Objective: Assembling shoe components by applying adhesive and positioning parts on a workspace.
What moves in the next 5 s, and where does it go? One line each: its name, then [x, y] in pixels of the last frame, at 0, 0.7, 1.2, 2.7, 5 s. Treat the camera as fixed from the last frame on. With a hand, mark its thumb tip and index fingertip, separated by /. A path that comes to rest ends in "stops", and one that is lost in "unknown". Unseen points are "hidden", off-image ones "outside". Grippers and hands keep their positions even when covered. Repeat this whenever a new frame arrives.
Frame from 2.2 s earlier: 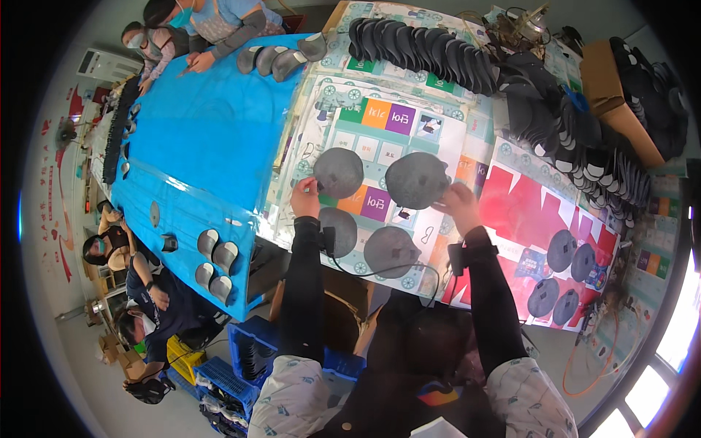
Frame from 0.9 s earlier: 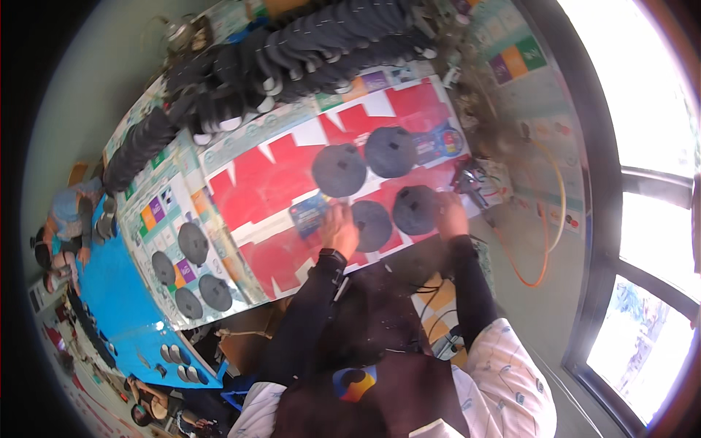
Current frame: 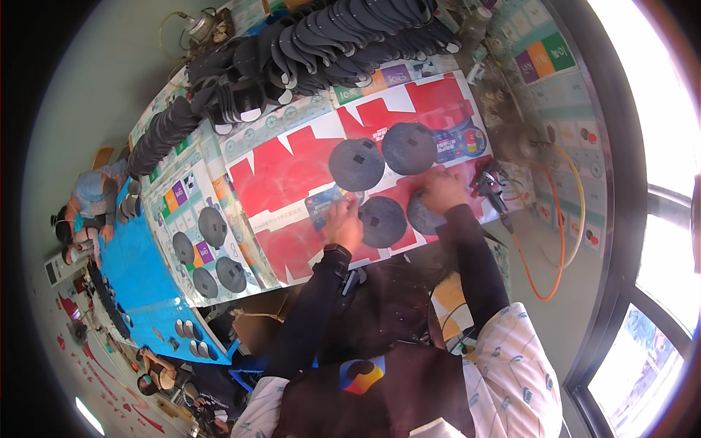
dark gray round pad: [380, 221] [378, 224] [378, 224] [380, 218] [166, 215]
dark gray round pad: [429, 210] [429, 198] [402, 197] [465, 215] [191, 186]
left hand: [357, 215]/[356, 199] [366, 230]/[364, 230] [325, 220]/[317, 205] [359, 205]/[354, 201] [346, 151]/[344, 133]
right hand: [430, 190]/[432, 179] [449, 187]/[454, 179] [472, 171]/[479, 165] [496, 209]/[501, 203] [422, 125]/[421, 119]

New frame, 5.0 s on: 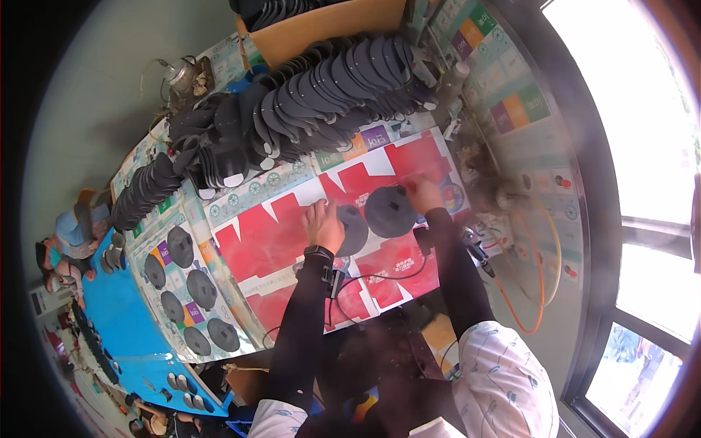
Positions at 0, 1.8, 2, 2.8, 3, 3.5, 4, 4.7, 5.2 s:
dark gray round pad: [172, 307] [172, 307] [172, 307] [172, 307] [172, 307] [172, 307] [172, 307] [164, 328] [137, 366]
dark gray round pad: [202, 289] [202, 289] [202, 289] [202, 289] [202, 289] [202, 289] [202, 289] [183, 309] [117, 345]
dark gray round pad: [197, 342] [197, 342] [197, 342] [197, 342] [197, 342] [197, 342] [197, 342] [197, 359] [156, 368]
dark gray round pad: [223, 334] [223, 334] [223, 334] [223, 334] [223, 334] [223, 334] [223, 334] [215, 350] [139, 341]
dark gray round pad: [154, 272] [154, 272] [154, 272] [154, 272] [154, 272] [154, 272] [154, 272] [146, 291] [127, 363]
dark gray round pad: [181, 247] [181, 247] [181, 247] [181, 247] [181, 247] [181, 247] [181, 247] [166, 261] [106, 334]
dark gray round pad: [344, 230] [247, 320] [212, 356] [206, 302] [209, 306] [207, 309] [206, 305] [199, 327] [141, 354]
dark gray round pad: [390, 211] [371, 207] [220, 272] [182, 260] [190, 264] [180, 267] [183, 260] [177, 278] [126, 341]
white printed sheet with colored squares: [186, 291] [186, 291] [186, 291] [186, 291] [186, 291] [186, 291] [188, 296] [173, 322] [131, 354]
left hand: [336, 216]/[334, 199] [221, 337]/[217, 330] [206, 375]/[195, 365] [199, 321]/[200, 313] [205, 326]/[205, 319] [203, 327]/[199, 325] [226, 345]/[226, 343] [225, 358]/[227, 354] [165, 350]/[166, 343]
right hand: [408, 185]/[407, 179] [390, 214]/[376, 189] [218, 263]/[221, 257] [187, 251]/[187, 240] [193, 258]/[191, 248] [186, 260]/[181, 253] [189, 253]/[190, 244] [259, 272]/[263, 268] [278, 315]/[284, 289]

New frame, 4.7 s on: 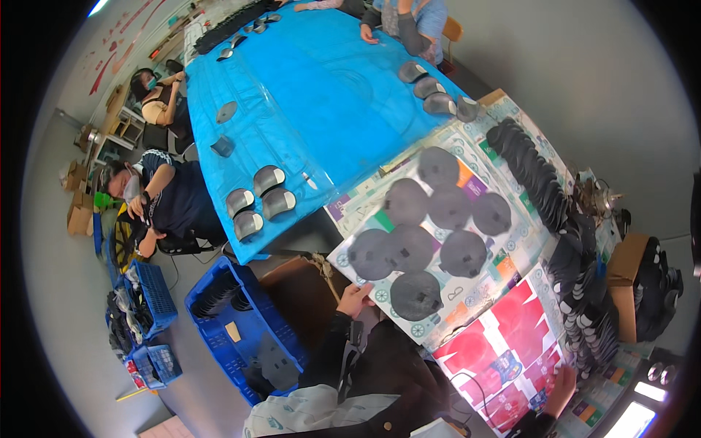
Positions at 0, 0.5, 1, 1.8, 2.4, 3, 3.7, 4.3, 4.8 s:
dark gray round pad: [406, 203] [297, 122] hidden hidden [259, 139] [259, 139] hidden hidden hidden
dark gray round pad: [463, 254] [347, 96] hidden hidden [286, 127] [286, 127] hidden hidden hidden
dark gray round pad: [372, 254] [309, 164] [308, 150] [308, 150] [308, 150] [308, 150] [308, 150] hidden hidden
dark gray round pad: [415, 295] [359, 143] [342, 124] [342, 124] [342, 124] [342, 124] [342, 124] hidden hidden
dark gray round pad: [438, 168] [278, 92] hidden hidden hidden hidden hidden hidden hidden
dark gray round pad: [492, 214] [332, 63] hidden hidden hidden hidden hidden hidden hidden
dark gray round pad: [410, 249] [321, 134] hidden hidden [284, 149] [284, 149] hidden hidden hidden
dark gray round pad: [449, 207] [311, 93] hidden hidden hidden hidden hidden hidden hidden
white printed sheet with colored squares: [433, 230] [323, 118] [308, 106] stops
stack of dark gray pads: hidden hidden hidden [285, 350] [291, 343] [292, 338] [343, 412] [396, 397] [376, 386]
dark gray round pad: hidden hidden hidden hidden hidden hidden hidden [469, 371] [470, 348]
left hand: [369, 283]/[374, 283] [339, 178]/[343, 176] [357, 345]/[362, 343] [291, 357]/[271, 352] [298, 349]/[278, 338] [297, 340]/[286, 335] [334, 406]/[337, 398] [394, 391]/[401, 378] [372, 381]/[376, 369]
right hand: [563, 366]/[561, 365] [539, 385]/[545, 377] [517, 367]/[516, 363] [457, 402]/[459, 396] [429, 426]/[431, 423] [436, 432]/[438, 430] [402, 416]/[394, 395] [470, 366]/[472, 362] [474, 345]/[474, 343]

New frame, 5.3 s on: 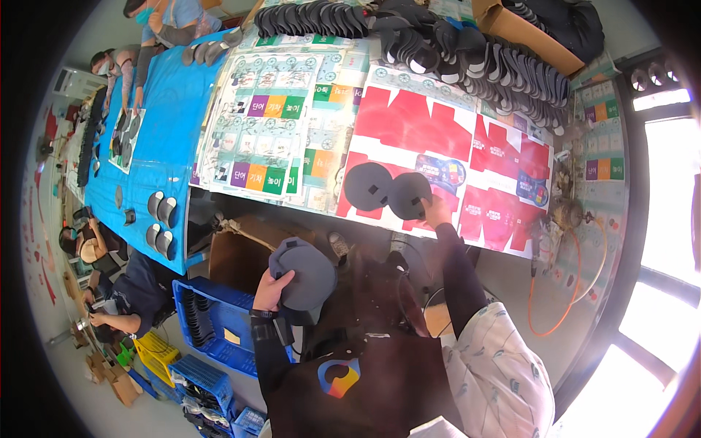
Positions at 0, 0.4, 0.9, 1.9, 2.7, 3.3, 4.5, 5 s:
stack of dark gray pads: [303, 276] [313, 267] [392, 245] [384, 240] [449, 239] [419, 228] [290, 232] [318, 206]
left hand: [292, 270]/[292, 257] [302, 260]/[302, 247] [391, 223]/[390, 208] [372, 235]/[372, 225] [445, 222]/[440, 214] [418, 220]/[414, 209] [281, 222]/[284, 217] [306, 199]/[310, 195]
right hand: [421, 195]/[423, 199] [426, 197]/[430, 200] [408, 233]/[425, 213] [483, 212]/[480, 214] [467, 229]/[469, 225] [509, 223]/[507, 223] [393, 130]/[392, 132] [379, 149]/[390, 147]

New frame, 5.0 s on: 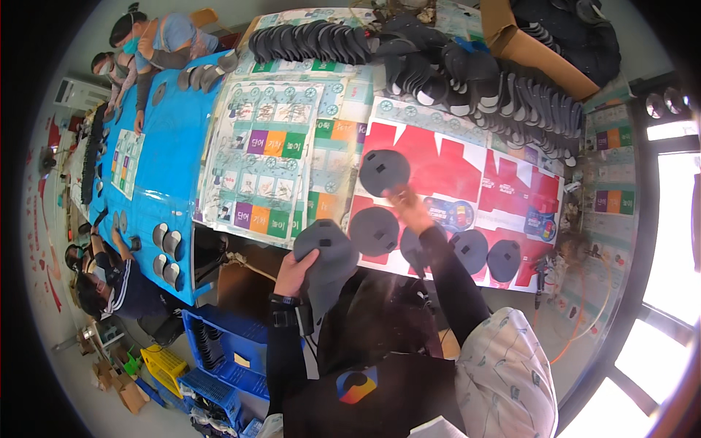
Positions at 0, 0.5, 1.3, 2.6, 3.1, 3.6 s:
stack of dark gray pads: [325, 256] [350, 279] hidden hidden hidden hidden
dark gray round pad: hidden hidden [396, 240] [474, 195] stops
left hand: [313, 251]/[317, 244] [349, 249]/[353, 242] [412, 239]/[408, 229] [269, 356]/[264, 350] [293, 366]/[302, 360] [285, 368]/[290, 371]
right hand: [386, 194]/[397, 189] [441, 186]/[445, 180] [444, 239]/[432, 220] [493, 274]/[493, 272] [502, 252]/[490, 245] [494, 258]/[495, 250]

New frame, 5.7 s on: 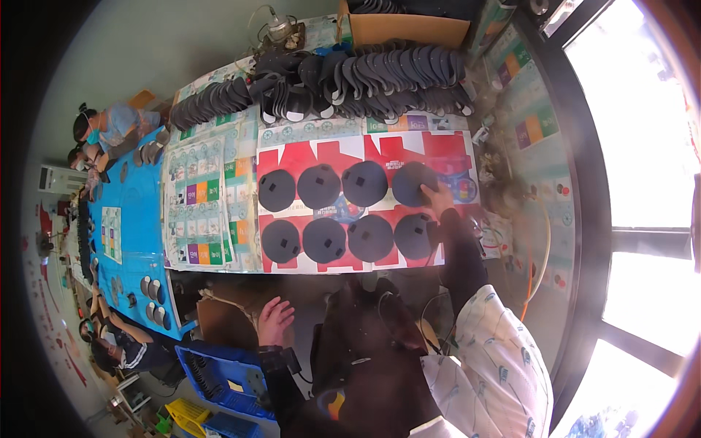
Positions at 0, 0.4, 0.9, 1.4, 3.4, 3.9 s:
dark gray round pad: [365, 183] [365, 183] [360, 188] [379, 190] [366, 178] [366, 178]
dark gray round pad: [415, 184] [433, 180] [412, 183] stops
adhesive spray gun: [466, 224] [466, 224] [466, 224] [466, 224] [456, 260] [440, 248]
left hand: [280, 303]/[280, 294] [309, 271]/[309, 264] [332, 196]/[333, 190] [277, 176]/[286, 170] [275, 304]/[279, 299] [286, 334]/[294, 332]
right hand: [424, 185]/[425, 178] [443, 179]/[448, 176] [383, 169]/[377, 170] [389, 166]/[379, 171] [452, 268]/[453, 257] [440, 249]/[440, 243]

